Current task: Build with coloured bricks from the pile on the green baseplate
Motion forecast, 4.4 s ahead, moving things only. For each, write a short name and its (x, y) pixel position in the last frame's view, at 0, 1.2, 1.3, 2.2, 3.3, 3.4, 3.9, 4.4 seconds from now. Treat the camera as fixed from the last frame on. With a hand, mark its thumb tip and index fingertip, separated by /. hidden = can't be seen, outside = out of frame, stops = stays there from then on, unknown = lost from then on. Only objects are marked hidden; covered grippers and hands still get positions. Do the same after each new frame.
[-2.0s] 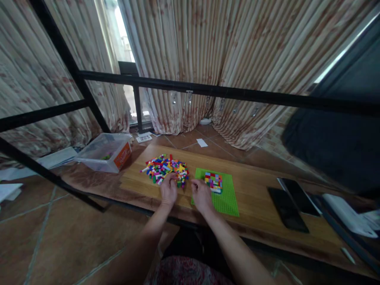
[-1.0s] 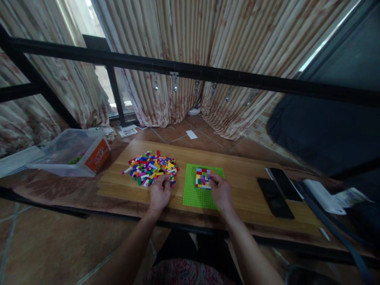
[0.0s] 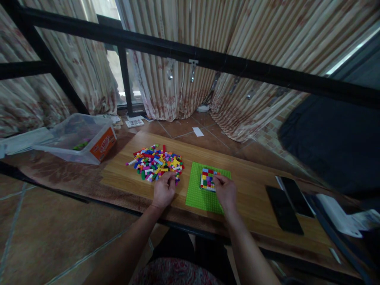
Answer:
long light blue brick: hidden hidden hidden hidden (201, 201) (212, 211) (214, 213) (226, 191)
left hand: (173, 179)/(177, 175) (171, 179)/(176, 176) (171, 179)/(176, 176) (147, 170)/(151, 162) (197, 204)/(199, 205) (209, 215)/(213, 215) (209, 214)/(212, 207) (196, 207)/(198, 204)
right hand: (215, 177)/(212, 177) (217, 178)/(214, 179) (219, 176)/(217, 175) (209, 190)/(215, 178) (223, 222)/(219, 210) (221, 221)/(216, 209) (224, 220)/(220, 217) (233, 194)/(229, 192)

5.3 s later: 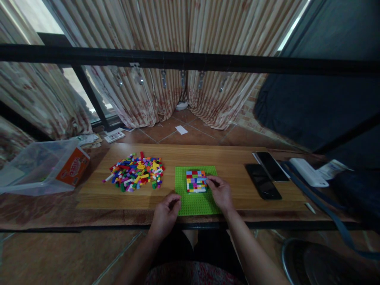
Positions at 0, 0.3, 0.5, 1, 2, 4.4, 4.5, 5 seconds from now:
long light blue brick: (202, 179) (207, 176) (206, 177) (198, 186) (193, 187) hidden hidden hidden
narrow yellow brick: hidden hidden hidden hidden hidden (146, 181) (162, 188) (197, 201)
left hand: (181, 203)/(183, 201) (196, 184)/(198, 178) (193, 182)/(197, 176) (187, 188)/(188, 179) (187, 183)/(188, 182) (143, 186)/(147, 181) (159, 193)/(163, 189) (195, 203)/(199, 203)
right hand: (207, 180)/(206, 179) (212, 179)/(211, 179) (211, 180)/(210, 179) (205, 188)/(202, 186) (198, 185)/(197, 183) (203, 228)/(199, 211) (187, 210)/(184, 197) (200, 202)/(195, 197)

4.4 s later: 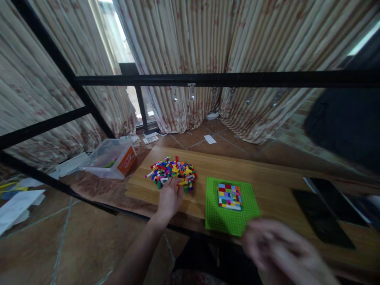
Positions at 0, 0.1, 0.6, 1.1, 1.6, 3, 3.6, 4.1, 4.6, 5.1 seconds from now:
narrow yellow brick: (182, 183) (197, 193) (234, 215) (235, 195) (234, 194) hidden hidden hidden hidden hidden
yellow brick: hidden hidden hidden hidden hidden hidden hidden (238, 216) (235, 195) (236, 195)
left hand: (180, 187)/(183, 183) (194, 197)/(198, 194) (232, 217)/(236, 218) (215, 203)/(217, 200) (215, 203)/(219, 202) (175, 184)/(178, 180) (184, 179)/(186, 178) (236, 215)/(238, 222) (213, 200)/(216, 201) (214, 202)/(216, 201)
right hand: (248, 247)/(242, 227) (228, 222)/(224, 207) (239, 218)/(232, 211) (239, 195)/(236, 193) (236, 194)/(235, 192) (251, 206)/(250, 204) (253, 204)/(250, 202) (240, 220)/(233, 215) (241, 198)/(236, 196) (241, 197)/(237, 198)

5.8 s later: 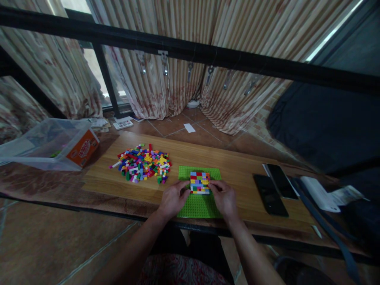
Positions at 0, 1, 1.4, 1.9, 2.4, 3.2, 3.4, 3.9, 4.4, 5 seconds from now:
left hand: (189, 191)/(191, 184) (187, 191)/(191, 184) (188, 191)/(190, 184) (202, 188)/(205, 184) (200, 191)/(204, 182) (185, 204)/(187, 191) (185, 205)/(188, 195) stops
right hand: (210, 183)/(208, 183) (210, 184)/(207, 185) (209, 184)/(206, 187) (209, 184)/(206, 186) (212, 178)/(211, 181) (197, 184)/(195, 185) (173, 182)/(170, 181) (166, 161)/(164, 159) (165, 166)/(164, 166) (155, 162)/(153, 161)

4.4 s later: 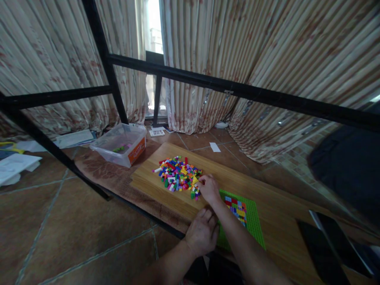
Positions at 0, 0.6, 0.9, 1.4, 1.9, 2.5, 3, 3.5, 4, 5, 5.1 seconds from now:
small orange brick: hidden hidden (192, 174) (261, 229) (245, 216) (245, 216) (243, 215) (240, 216) (242, 210) stops
right hand: (199, 181)/(198, 181) (191, 174)/(188, 173) (193, 175)/(190, 174) (266, 230)/(261, 227) (248, 216)/(244, 214) (250, 217)/(244, 215) (247, 217)/(242, 216) (245, 215)/(242, 216) (261, 221)/(257, 221) (201, 190)/(198, 187) (200, 185)/(198, 181)

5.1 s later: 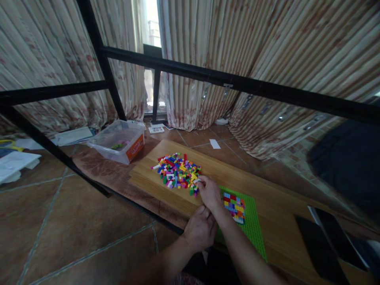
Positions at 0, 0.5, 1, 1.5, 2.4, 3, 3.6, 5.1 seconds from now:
small yellow brick: hidden (195, 182) (219, 217) (245, 238) (269, 248) (259, 217) (245, 209) (243, 210)
small yellow brick: hidden hidden (214, 214) (238, 237) (225, 249) hidden hidden hidden
left hand: (217, 226)/(220, 219) (217, 226)/(222, 217) (215, 216)/(214, 213) (246, 246)/(239, 242) (232, 249)/(222, 252) (222, 217)/(212, 214) (213, 211)/(209, 213) (212, 211)/(209, 214)
right hand: (199, 182)/(197, 178) (195, 181)/(194, 181) (217, 222)/(219, 226) (248, 245)/(240, 244) (276, 252)/(269, 244) (261, 219)/(256, 216) (250, 209)/(244, 207) (247, 207)/(241, 210)

